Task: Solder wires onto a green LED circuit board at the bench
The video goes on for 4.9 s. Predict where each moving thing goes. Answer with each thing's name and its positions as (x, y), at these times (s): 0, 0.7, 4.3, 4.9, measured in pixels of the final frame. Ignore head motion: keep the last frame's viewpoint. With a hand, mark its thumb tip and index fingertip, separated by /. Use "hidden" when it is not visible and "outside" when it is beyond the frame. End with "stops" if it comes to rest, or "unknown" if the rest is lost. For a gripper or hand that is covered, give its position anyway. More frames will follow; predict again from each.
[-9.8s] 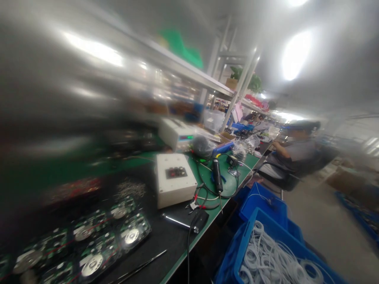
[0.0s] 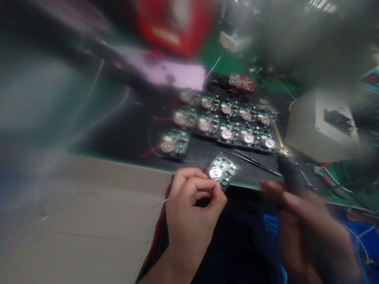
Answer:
black soldering iron: (293, 180) (258, 164) (324, 28) (320, 29)
left hand: (215, 186)/(216, 187) (211, 175)/(208, 179) unknown
right hand: (274, 209)/(275, 197) (225, 191)/(245, 166) (307, 31)/(303, 40) (248, 104)/(249, 103)

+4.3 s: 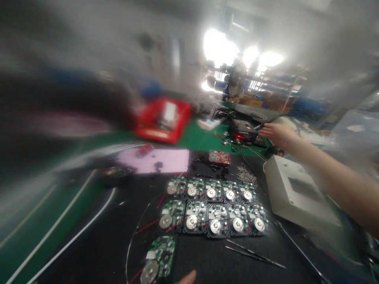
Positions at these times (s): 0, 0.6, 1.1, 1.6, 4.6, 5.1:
right hand: (254, 125)/(254, 127) (231, 174)/(232, 172) (259, 248)/(248, 229) outside (250, 171)/(252, 168) (262, 217)/(257, 216)

